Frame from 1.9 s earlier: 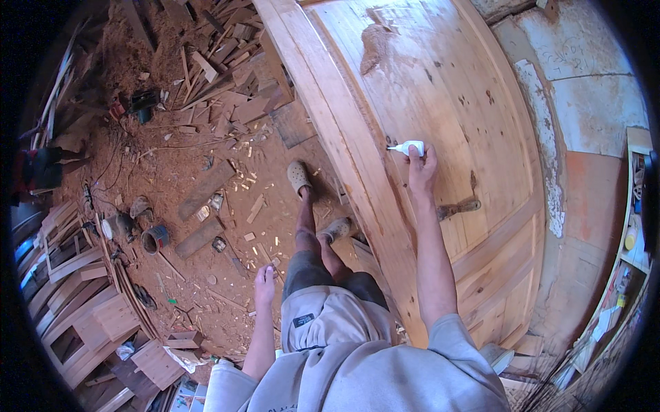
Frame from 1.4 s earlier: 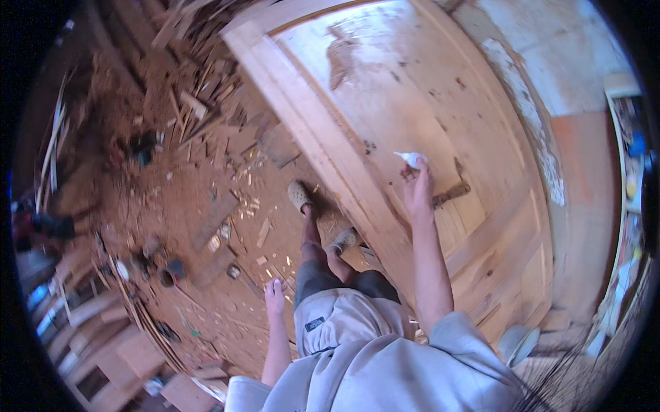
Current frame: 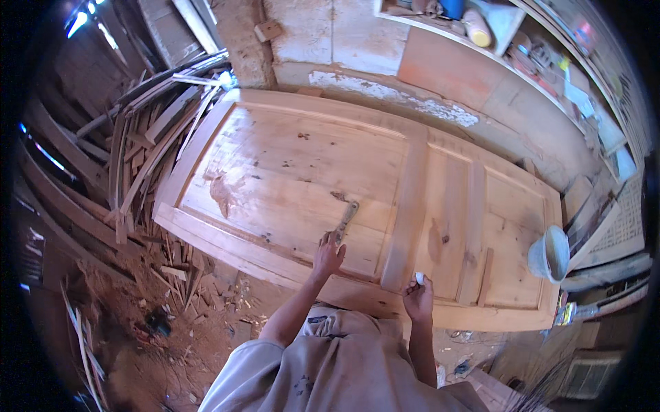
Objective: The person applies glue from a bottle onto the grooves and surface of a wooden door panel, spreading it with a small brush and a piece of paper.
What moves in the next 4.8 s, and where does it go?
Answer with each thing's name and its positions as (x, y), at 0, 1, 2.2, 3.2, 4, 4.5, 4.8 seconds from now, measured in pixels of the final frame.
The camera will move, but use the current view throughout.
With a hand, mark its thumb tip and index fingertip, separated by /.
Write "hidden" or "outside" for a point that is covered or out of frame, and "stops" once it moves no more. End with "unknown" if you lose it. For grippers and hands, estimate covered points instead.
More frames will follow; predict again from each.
small white glue bottle: (420, 279) (407, 246) (386, 217) (326, 121) (312, 116) stops
left hand: (343, 246)/(335, 232) (349, 241)/(346, 231) (301, 205)/(293, 198) (305, 200)/(283, 192) (308, 198)/(287, 193) unknown
right hand: (426, 276)/(419, 276) (413, 242)/(405, 243) (391, 213)/(384, 214) (327, 117)/(326, 120) (311, 112)/(314, 117) stops

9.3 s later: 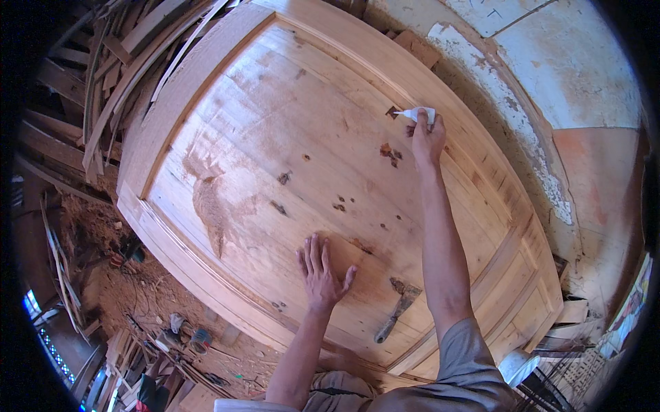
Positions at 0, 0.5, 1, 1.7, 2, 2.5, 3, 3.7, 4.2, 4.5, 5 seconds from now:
small white glue bottle: (420, 114) (441, 141) (438, 328) (396, 366) (357, 370) (215, 342) (267, 272) (336, 83) stops
left hand: (355, 266)/(323, 240) (357, 265)/(325, 239) (342, 263)/(321, 243) (282, 403)/(285, 388) (252, 382)/(260, 372) (132, 289)/(132, 277) (141, 143)/(137, 131) (157, 126)/(154, 119) (158, 126)/(152, 120) unknown
right hand: (422, 109)/(419, 115) (450, 140)/(440, 138) (446, 324)/(436, 327) (406, 367)/(395, 369) (369, 372)/(356, 373) (224, 343)/(210, 342) (276, 277)/(267, 269) (338, 80)/(336, 86) stops

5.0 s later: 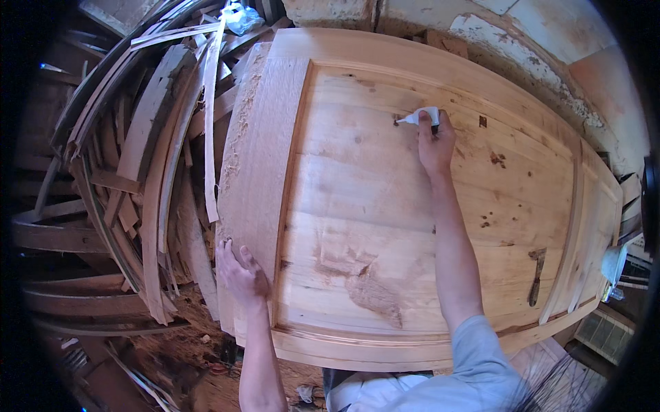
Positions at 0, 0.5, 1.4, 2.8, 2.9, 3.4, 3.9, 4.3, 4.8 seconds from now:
small white glue bottle: (423, 116) (423, 116) (422, 116) (362, 134) (361, 134) (351, 147) stops
right hand: (423, 114)/(423, 118) (423, 114)/(424, 117) (423, 113)/(424, 119) (366, 130)/(360, 136) (366, 129)/(358, 135) (350, 142)/(351, 149) (350, 143)/(355, 150) stops

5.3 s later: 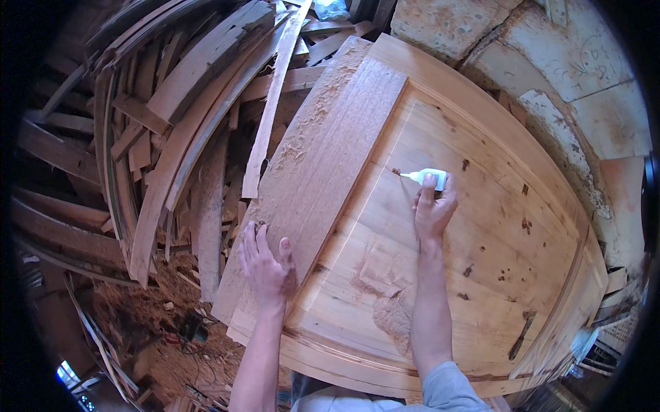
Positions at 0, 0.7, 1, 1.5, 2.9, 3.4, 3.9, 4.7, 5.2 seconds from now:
small white glue bottle: (429, 179) (428, 178) (427, 177) (468, 162) (476, 129) (475, 127) (473, 126) stops
right hand: (430, 173)/(427, 181) (430, 174)/(427, 181) (428, 173)/(427, 180) (474, 158)/(467, 161) (480, 124)/(476, 130) (477, 122)/(475, 129) (475, 121)/(472, 127) (472, 119)/(469, 123) (471, 119)/(468, 123)

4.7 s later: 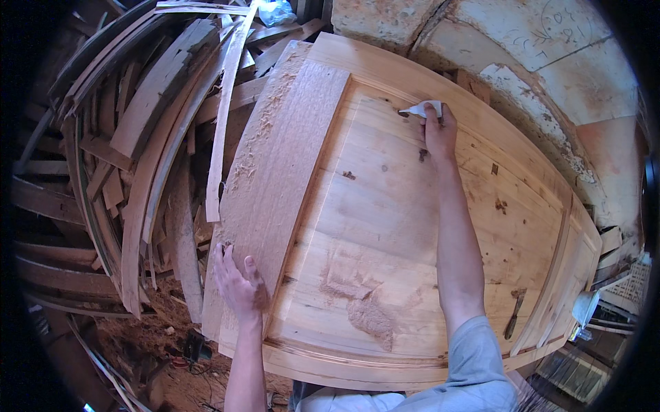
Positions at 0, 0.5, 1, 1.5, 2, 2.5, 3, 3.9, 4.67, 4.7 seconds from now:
small white glue bottle: (425, 109) (424, 109) (447, 115) (432, 125) (431, 125) (456, 130) (425, 299) (449, 358) (410, 395) (404, 398)
right hand: (427, 105)/(424, 109) (425, 104)/(423, 110) (457, 114)/(449, 115) (435, 122)/(434, 127) (431, 121)/(431, 127) (464, 131)/(458, 135) (441, 296)/(424, 296) (458, 360)/(449, 357) (418, 399)/(407, 394) (411, 402)/(401, 397)

